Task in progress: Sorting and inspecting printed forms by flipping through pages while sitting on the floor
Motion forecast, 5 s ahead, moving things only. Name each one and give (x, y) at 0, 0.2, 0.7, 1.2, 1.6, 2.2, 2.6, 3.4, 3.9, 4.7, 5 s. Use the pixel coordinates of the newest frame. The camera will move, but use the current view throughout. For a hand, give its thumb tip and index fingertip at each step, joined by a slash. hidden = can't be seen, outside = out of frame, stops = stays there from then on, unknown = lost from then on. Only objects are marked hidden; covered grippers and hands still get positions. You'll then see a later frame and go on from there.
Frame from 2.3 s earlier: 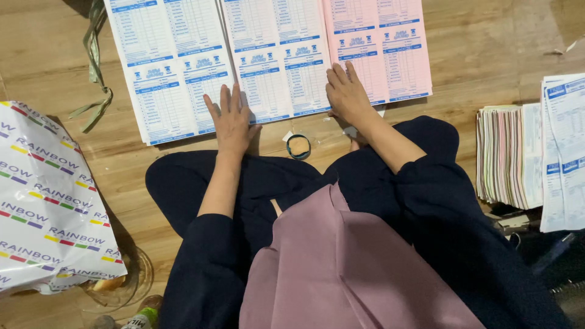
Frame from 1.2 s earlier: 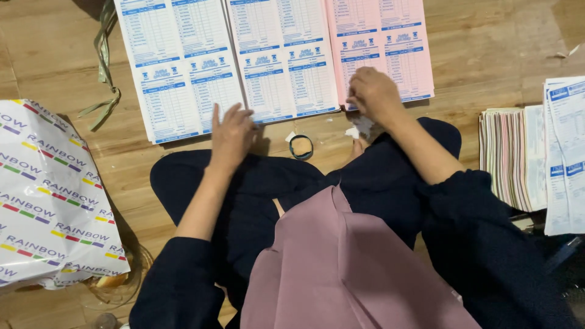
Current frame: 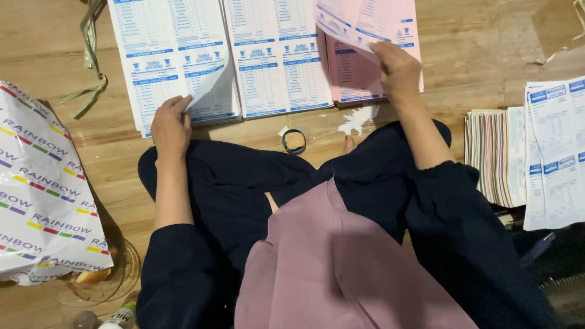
pink printed form sheet: (358, 18) (302, 24) (278, 30) hidden hidden hidden hidden hidden hidden hidden hidden
white printed form sheet: (172, 50) (171, 45) (167, 42) (273, 32) (281, 37) (281, 38) (281, 38) hidden hidden hidden hidden
pink printed form sheet: (361, 71) (361, 71) (361, 71) (361, 71) (361, 71) (379, 32) (384, 12) (281, 37) (330, 49) hidden hidden
white printed form sheet: hidden (176, 45) (176, 45) (176, 45) (176, 45) (176, 45) (174, 42) (178, 35) (274, 36) stops
left hand: (188, 109)/(192, 98) (174, 115)/(183, 87) (179, 95)/(182, 71) (278, 86)/(288, 74) (294, 98)/(302, 83) (222, 127)/(216, 78) (193, 112)/(195, 103) (211, 79)/(216, 59) (299, 95)/(310, 86) (217, 122)/(210, 73) (203, 121)/(199, 96)
right hand: (381, 58)/(372, 49) (314, 61)/(307, 49) (297, 68)/(290, 62) (314, 105)/(311, 84) (375, 111)/(381, 69) (383, 92)/(386, 90) (395, 52)/(379, 35) (278, 104)/(270, 99) (368, 102)/(377, 55) (391, 94)/(391, 91) (409, 45)/(407, 41)

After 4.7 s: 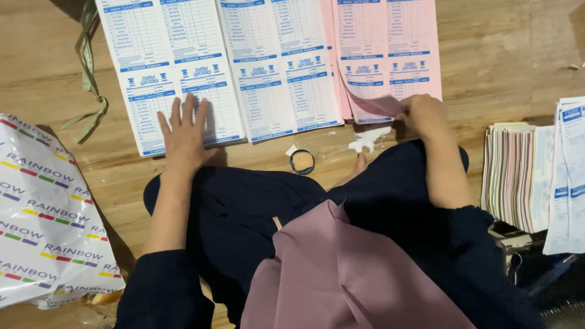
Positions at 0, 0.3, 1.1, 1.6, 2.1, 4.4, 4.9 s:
pink printed form sheet: (388, 53) (385, 48) (277, 62) stops
pink printed form sheet: hidden (367, 93) (367, 93) (381, 45) (392, 44) stops
left hand: (217, 151)/(208, 102) (204, 148)/(199, 123) (176, 128)/(180, 109) (195, 128)/(203, 109) (211, 137)/(205, 111) (301, 137)/(294, 90) (300, 132)/(291, 84)
right hand: (401, 116)/(401, 113) (422, 72)/(421, 68) (292, 129)/(279, 119) (347, 122)/(347, 78) (374, 120)/(365, 82) unknown

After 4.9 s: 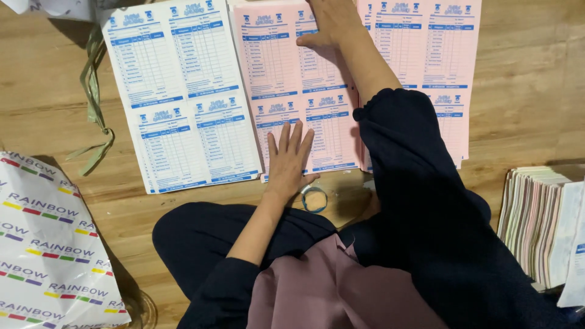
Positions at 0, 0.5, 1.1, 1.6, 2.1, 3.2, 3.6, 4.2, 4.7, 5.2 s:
left hand: (317, 175)/(311, 130) (321, 190)/(315, 137) (197, 194)/(127, 155) (188, 191)/(121, 159) (192, 198)/(124, 165) (275, 180)/(282, 155) (306, 192)/(300, 151) (381, 185)/(377, 143) (373, 181)/(370, 138) (278, 181)/(279, 158)

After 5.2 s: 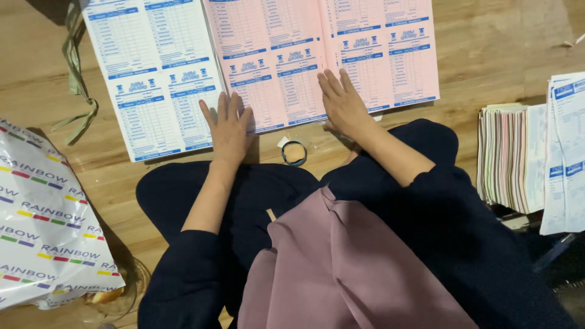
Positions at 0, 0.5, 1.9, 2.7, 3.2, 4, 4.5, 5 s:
white printed form sheet: (160, 73) (160, 73) (160, 73) (160, 73) (160, 73) (162, 64) (241, 47) (273, 52)
left hand: (251, 135)/(249, 110) (255, 133)/(248, 116) (250, 40)/(216, 14) (246, 147)/(232, 90) (184, 153)/(183, 144) (165, 135)/(159, 133) (276, 102)/(284, 98) (287, 117)/(297, 112)
right hand: (329, 125)/(322, 87) (323, 106)/(325, 102) (312, 122)/(309, 72) (310, 125)/(316, 70) (356, 109)/(370, 72) (388, 101)/(394, 97) (391, 94)/(401, 88) (384, 64)/(379, 53)

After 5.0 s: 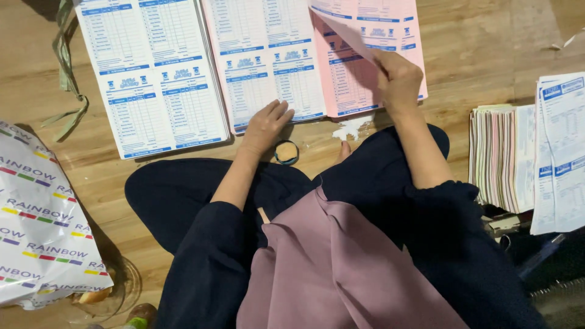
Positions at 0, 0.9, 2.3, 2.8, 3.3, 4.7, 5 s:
pink printed form sheet: (366, 26) (258, 53) (259, 49) (259, 49) hidden hidden hidden
white printed form sheet: (154, 69) (154, 69) (143, 48) (248, 48) (266, 52) hidden hidden
pink printed form sheet: (355, 84) (355, 84) (367, 40) (369, 38) (368, 42) (256, 52) (257, 50)
left hand: (281, 115)/(291, 111) (224, 136)/(219, 110) (155, 94)/(154, 89) (289, 100)/(288, 99) (287, 114)/(286, 114) (253, 148)/(247, 116) (267, 162)/(268, 146)
right hand: (375, 62)/(370, 51) (259, 127)/(250, 117) (384, 98)/(388, 97) (383, 105)/(388, 101) (387, 96)/(397, 89) (259, 115)/(253, 107) (265, 120)/(256, 106)

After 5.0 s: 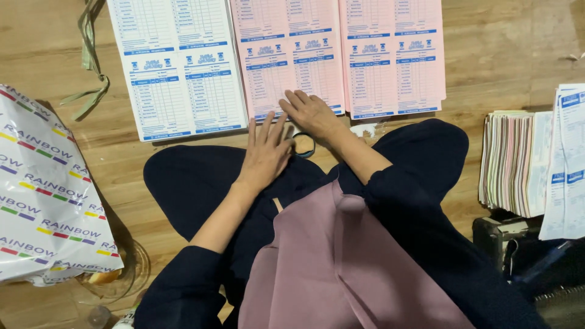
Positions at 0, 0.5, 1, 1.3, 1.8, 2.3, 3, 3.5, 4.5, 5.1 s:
white printed form sheet: (179, 55) (179, 55) (179, 55) (179, 55) (179, 56) (175, 40) hidden hidden hidden hidden
pink printed form sheet: (393, 42) (393, 42) (393, 42) (404, 48) (398, 40) (395, 31) (295, 37) (293, 44) stops
left hand: (290, 156)/(292, 140) (304, 164)/(303, 139) (226, 131)/(219, 115) (199, 140)/(190, 109) (197, 135)/(191, 132) (181, 101)/(187, 83) (289, 115)/(309, 102) (292, 116)/(298, 116) (260, 126)/(253, 96) (191, 131)/(189, 116)
right hand: (289, 114)/(282, 100) (309, 156)/(306, 138) (381, 109)/(389, 87) (397, 110)/(400, 94) (413, 82)/(421, 81) (423, 76)/(417, 61) (300, 79)/(291, 72) (293, 96)/(282, 86) (334, 120)/(331, 81) (394, 95)/(395, 93)

